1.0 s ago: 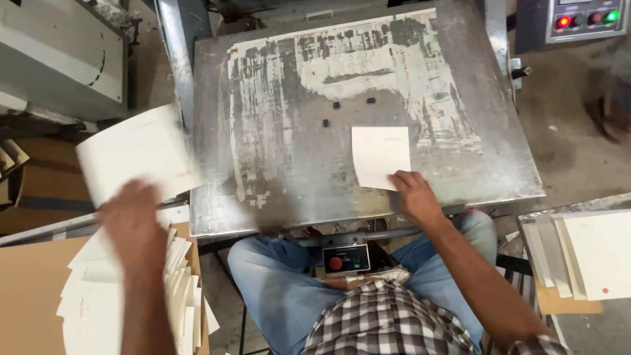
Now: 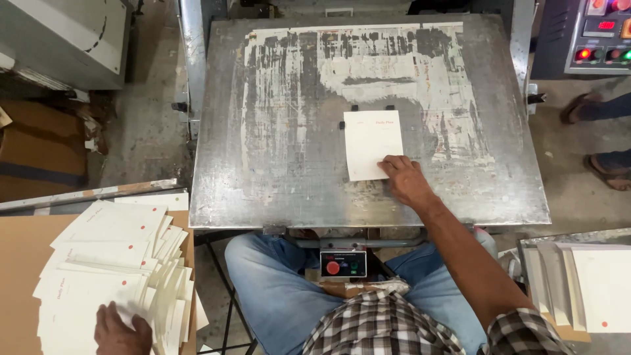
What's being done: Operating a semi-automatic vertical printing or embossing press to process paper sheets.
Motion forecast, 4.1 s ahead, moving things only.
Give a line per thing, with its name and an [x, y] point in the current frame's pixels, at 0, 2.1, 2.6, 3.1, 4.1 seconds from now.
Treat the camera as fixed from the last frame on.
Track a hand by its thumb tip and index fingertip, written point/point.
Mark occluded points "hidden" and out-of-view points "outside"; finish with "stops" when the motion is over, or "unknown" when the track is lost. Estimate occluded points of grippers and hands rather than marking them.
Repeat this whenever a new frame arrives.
white printed paper sheet: [94, 308] hidden [136, 281] [136, 281] hidden
white printed paper sheet: [374, 145] hidden [400, 79] [380, 138] [83, 305]
white printed paper sheet: [609, 290] outside outside outside [377, 143]
left hand: [136, 319]/[112, 304] [240, 229]/[232, 212] [382, 153]/[387, 140] [373, 173]/[382, 160] [123, 309]/[119, 301]
right hand: [392, 182]/[383, 164] [574, 296]/[595, 284] [617, 304]/[614, 298] outside [395, 179]/[383, 165]

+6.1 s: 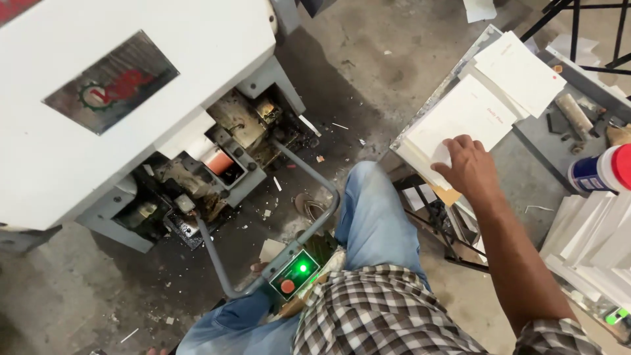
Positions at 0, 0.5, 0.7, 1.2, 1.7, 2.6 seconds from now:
white printed paper sheet: [134, 86] [134, 86] [134, 86] [134, 86] [216, 183] outside
white printed paper sheet: [461, 124] [461, 122] [456, 122] [473, 116] [485, 83] [228, 179]
right hand: [434, 169]/[449, 143] [440, 166]/[447, 141] [438, 164]/[446, 141] [468, 151]/[461, 142] [499, 113]/[494, 108] [269, 191]/[247, 189]

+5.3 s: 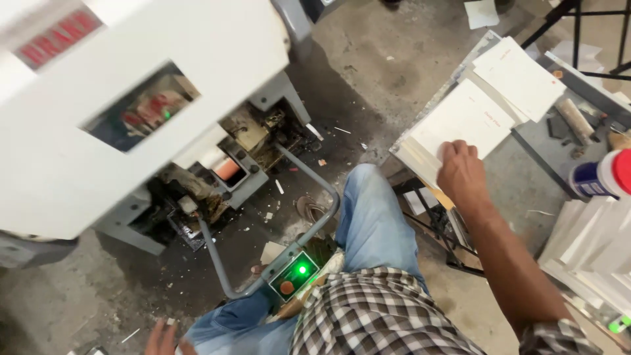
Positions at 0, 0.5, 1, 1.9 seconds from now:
white printed paper sheet: hidden [203, 150] [223, 172] outside
white printed paper sheet: [461, 126] [461, 98] [461, 72] [236, 172]
left hand: [183, 332]/[177, 317] [235, 192]/[223, 179] [243, 200]/[241, 186] outside

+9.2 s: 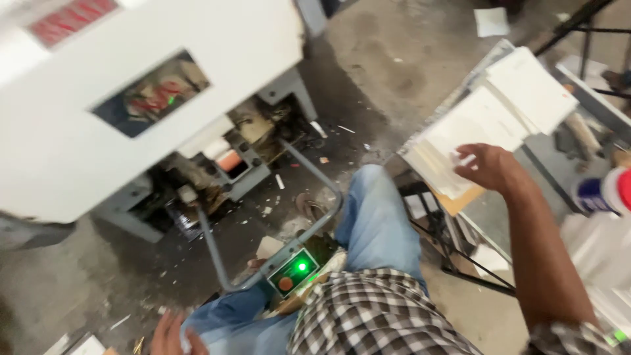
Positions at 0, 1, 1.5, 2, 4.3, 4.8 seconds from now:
white printed paper sheet: hidden [192, 193] outside outside hidden hidden
white printed paper sheet: [471, 130] [377, 127] [245, 167] [234, 167] hidden hidden
white printed paper sheet: hidden [459, 151] [459, 151] [459, 151] [484, 124] [499, 134]
left hand: [191, 319]/[185, 303] [239, 203]/[241, 190] outside outside unknown
right hand: [459, 170]/[462, 151] [422, 120]/[417, 122] [289, 187]/[267, 180] [278, 179]/[258, 177] [458, 165]/[466, 146] [482, 168]/[479, 152]

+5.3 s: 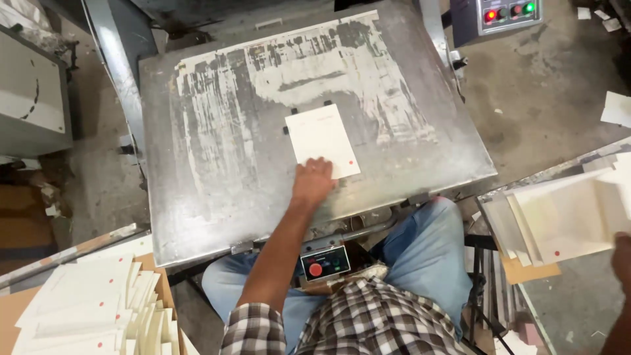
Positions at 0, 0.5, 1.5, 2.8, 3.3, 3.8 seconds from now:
white printed paper sheet: [321, 142] [262, 154] outside hidden hidden hidden
white printed paper sheet: [613, 202] [377, 152] [323, 145] hidden hidden hidden
white printed paper sheet: [562, 219] [562, 219] [562, 219] [562, 219] [581, 211] [579, 214]
left hand: [328, 180]/[328, 162] [246, 179]/[257, 163] outside unknown
right hand: [604, 227]/[604, 226] [409, 186]/[396, 170] [351, 173]/[336, 163] [501, 193]/[500, 187] [542, 238]/[563, 222] [549, 242]/[562, 226]

